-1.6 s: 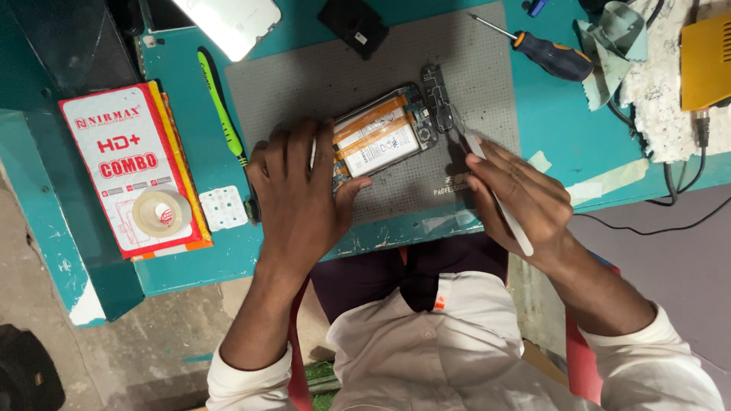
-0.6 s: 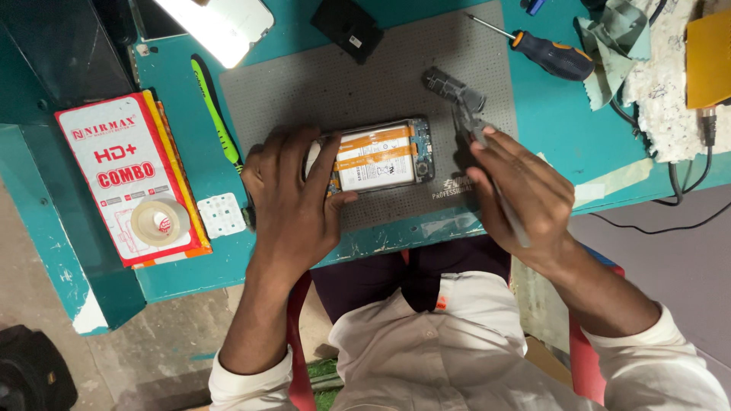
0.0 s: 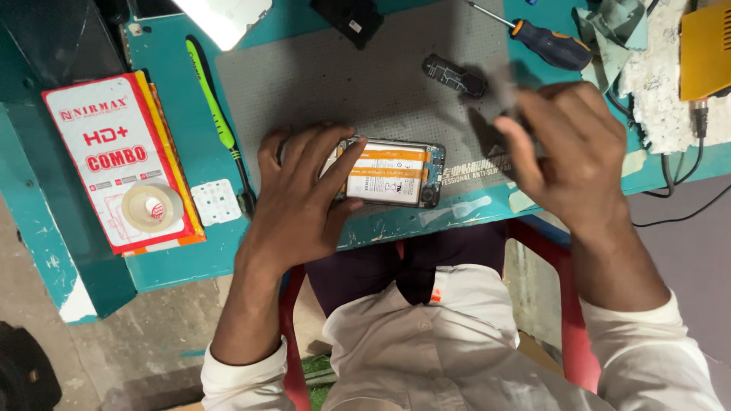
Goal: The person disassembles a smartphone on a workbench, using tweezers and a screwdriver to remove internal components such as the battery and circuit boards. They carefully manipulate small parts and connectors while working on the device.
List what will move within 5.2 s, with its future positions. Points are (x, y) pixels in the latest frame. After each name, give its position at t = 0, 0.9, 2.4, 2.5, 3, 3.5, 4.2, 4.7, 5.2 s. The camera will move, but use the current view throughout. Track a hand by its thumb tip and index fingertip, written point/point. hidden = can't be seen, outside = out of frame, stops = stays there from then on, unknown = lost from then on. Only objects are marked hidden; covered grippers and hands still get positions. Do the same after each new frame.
metal tweezers: (509, 100) (446, 100) stops
left hand: (357, 208)/(361, 142) (367, 214)/(358, 145) (428, 208)/(418, 144) (429, 206)/(418, 144) (431, 199)/(423, 148) (427, 193)/(422, 148) (426, 193)/(421, 147) (421, 198)/(422, 149) (425, 201)/(419, 146)
right hand: (503, 118)/(518, 99) (455, 154)/(446, 151) (447, 157)/(436, 152) (448, 153)/(436, 150) (457, 143)/(452, 131) (448, 152)/(440, 142) (443, 149)/(441, 138) (443, 144)/(451, 133) (440, 140)/(450, 130)

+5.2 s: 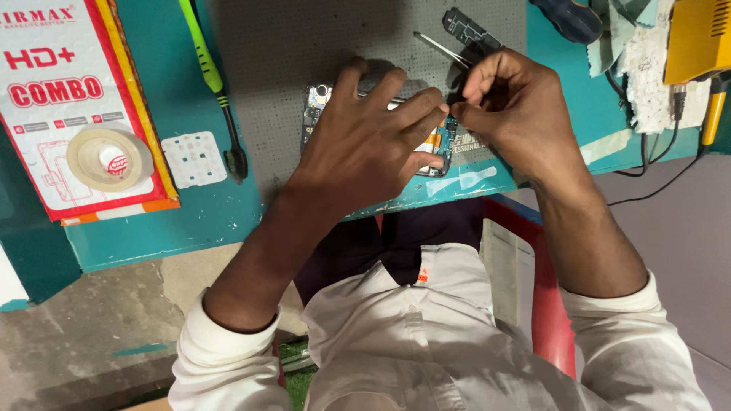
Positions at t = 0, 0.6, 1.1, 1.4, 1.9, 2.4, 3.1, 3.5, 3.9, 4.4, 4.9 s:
right hand: (454, 108)/(470, 96) (455, 110)/(471, 96) (455, 110)/(476, 101) (456, 110)/(473, 103) (455, 108)/(476, 102) (454, 108)/(475, 104) (457, 108)/(475, 102) (461, 114)/(477, 103) (464, 103)/(476, 96) (478, 116)/(467, 111) (479, 116)/(467, 113)

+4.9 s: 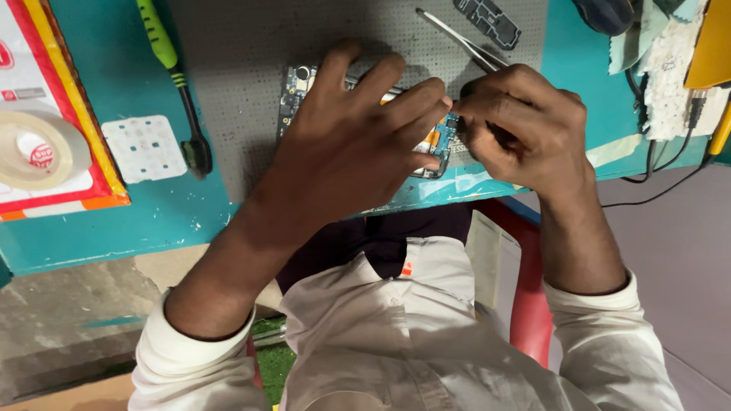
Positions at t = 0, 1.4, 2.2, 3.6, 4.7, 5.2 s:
opened smartphone with exposed battery: (367, 122) (359, 123) (362, 118) (369, 141) (375, 110) (373, 105)
left hand: (436, 174)/(431, 100) (428, 176)/(425, 102) (428, 170)/(408, 122) (423, 175)/(432, 113) (394, 171)/(382, 72) (391, 165)/(376, 70)
right hand: (474, 109)/(462, 105) (476, 113)/(456, 104) (476, 111)/(460, 106) (453, 140)/(449, 122) (456, 124)/(455, 102) (450, 121)/(453, 98)

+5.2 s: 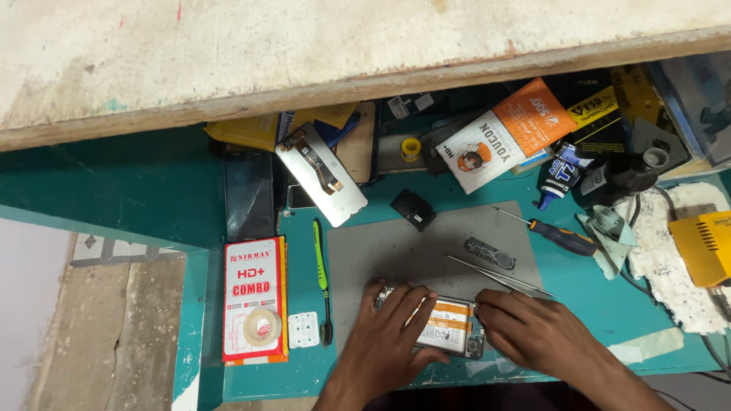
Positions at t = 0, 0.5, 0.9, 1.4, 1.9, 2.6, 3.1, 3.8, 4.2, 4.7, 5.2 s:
opened smartphone with exposed battery: (429, 320) (430, 319) (429, 321) (428, 323) (426, 326) (423, 335) (421, 330) stops
left hand: (448, 364)/(428, 298) (446, 362)/(428, 299) (447, 362)/(424, 300) (446, 365)/(423, 302) (445, 369)/(424, 306) (442, 374)/(425, 312) (439, 368)/(424, 308) (440, 370)/(427, 307) (440, 370)/(428, 309) (452, 306)/(450, 305) (455, 314)/(450, 311)
right hand: (490, 331)/(484, 314) (490, 329)/(483, 311) (487, 327)/(480, 312) (479, 329)/(476, 311) (482, 329)/(477, 314) (488, 331)/(487, 322) (486, 319)/(496, 314) (486, 320)/(477, 314) (485, 322)/(476, 315) (498, 305)/(498, 291) (500, 307)/(500, 292)

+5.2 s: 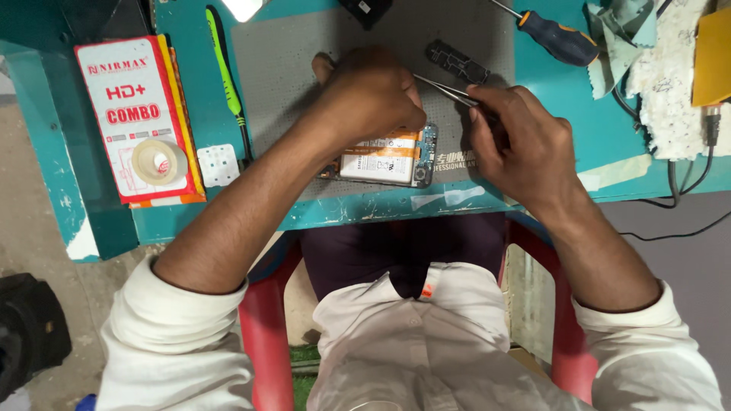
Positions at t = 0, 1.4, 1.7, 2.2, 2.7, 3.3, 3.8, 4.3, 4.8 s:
left hand: (416, 126)/(410, 123) (413, 129)/(409, 121) (413, 130)/(406, 122) (412, 131)/(405, 123) (415, 125)/(411, 115) (391, 174)/(395, 150) (346, 307)/(345, 277) (346, 322)/(338, 289) (293, 311)/(255, 270)
right hand: (474, 113)/(477, 91) (472, 112)/(475, 91) (472, 110)/(474, 88) (472, 110)/(476, 92) (477, 110)/(481, 93) (470, 106)/(467, 95) (463, 101)/(461, 91) (462, 105)/(457, 97) (463, 106)/(462, 93)

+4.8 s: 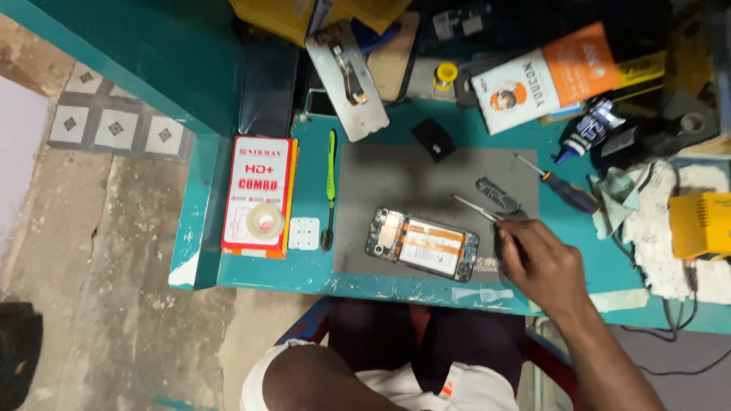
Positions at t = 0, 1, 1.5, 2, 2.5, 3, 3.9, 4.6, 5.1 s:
green and black toothbrush: (331, 188) (331, 188) (331, 188) (331, 188) (331, 188) (331, 188) (337, 186) (341, 180) (348, 180)
left hand: (418, 338)/(415, 298) (388, 280)/(378, 198) (390, 271)/(386, 213) (401, 266)/(393, 247) (396, 250)/(395, 241) (392, 243)/(396, 243) (404, 244)/(402, 235) (403, 230)/(404, 219) (404, 230)/(401, 224)
right hand: (503, 233)/(503, 225) (463, 303)/(477, 226) (463, 284)/(478, 225) (466, 271)/(475, 232) (464, 271)/(471, 231) (461, 273)/(471, 226) (488, 241)/(488, 224) (488, 223)/(468, 224) (487, 219)/(468, 225)

